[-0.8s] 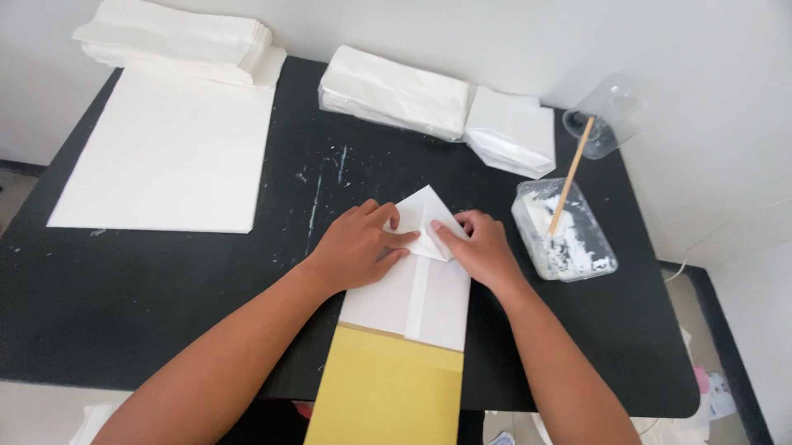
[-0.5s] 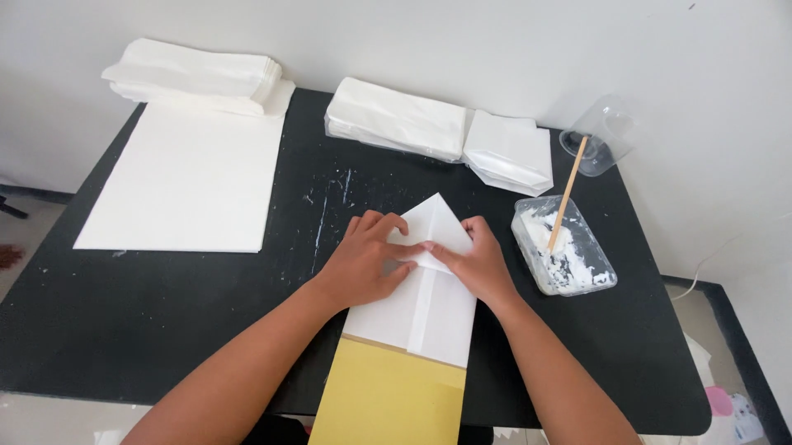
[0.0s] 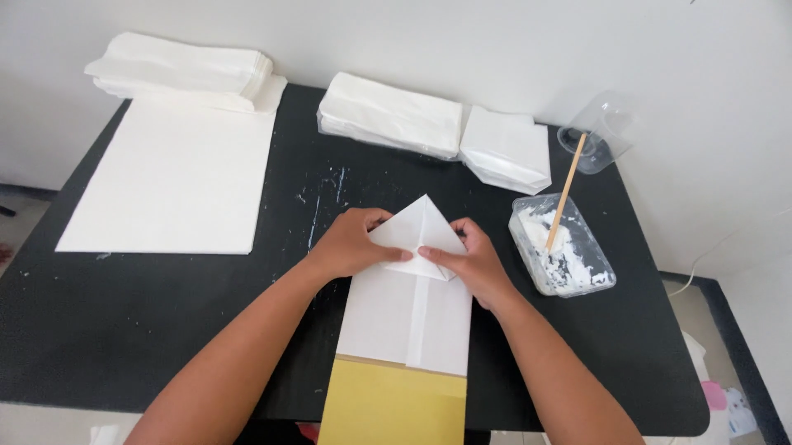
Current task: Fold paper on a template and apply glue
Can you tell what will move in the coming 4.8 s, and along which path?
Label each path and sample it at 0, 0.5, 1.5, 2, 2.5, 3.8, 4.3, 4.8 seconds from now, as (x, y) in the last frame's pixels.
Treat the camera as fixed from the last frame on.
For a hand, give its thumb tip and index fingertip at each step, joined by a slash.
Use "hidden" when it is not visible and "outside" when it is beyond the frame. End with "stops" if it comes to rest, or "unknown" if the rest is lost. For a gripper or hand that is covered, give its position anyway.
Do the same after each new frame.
white paper bag wrapped around a yellow template: (406, 315) (419, 329) (412, 348) (425, 337) (416, 350) (425, 338) stops
left hand: (409, 261)/(399, 226) (411, 275)/(403, 239) (417, 263)/(425, 226) (397, 254)/(398, 209) (415, 260)/(426, 225) (405, 253)/(412, 240) (414, 255)/(424, 241) (413, 265)/(431, 255)
right hand: (424, 254)/(442, 235) (425, 269)/(440, 231) (408, 294)/(415, 243) (425, 282)/(434, 233) (416, 288)/(422, 240) (426, 281)/(437, 229) (422, 283)/(432, 231) (426, 276)/(438, 226)

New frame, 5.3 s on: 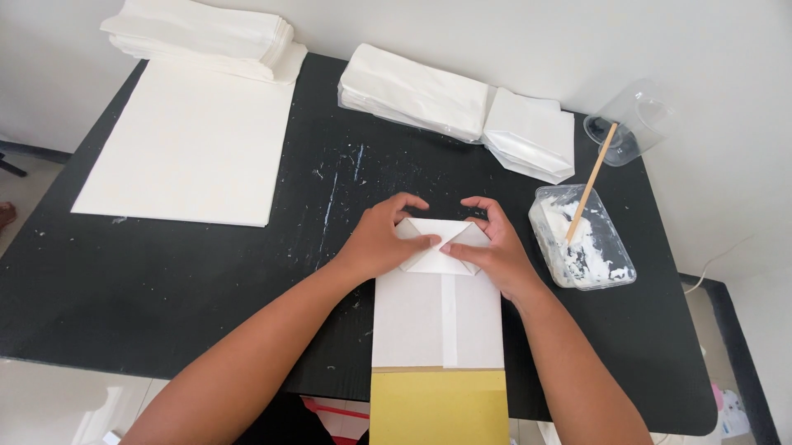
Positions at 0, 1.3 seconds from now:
right hand: (448, 254)/(463, 204) (467, 224)/(469, 198)

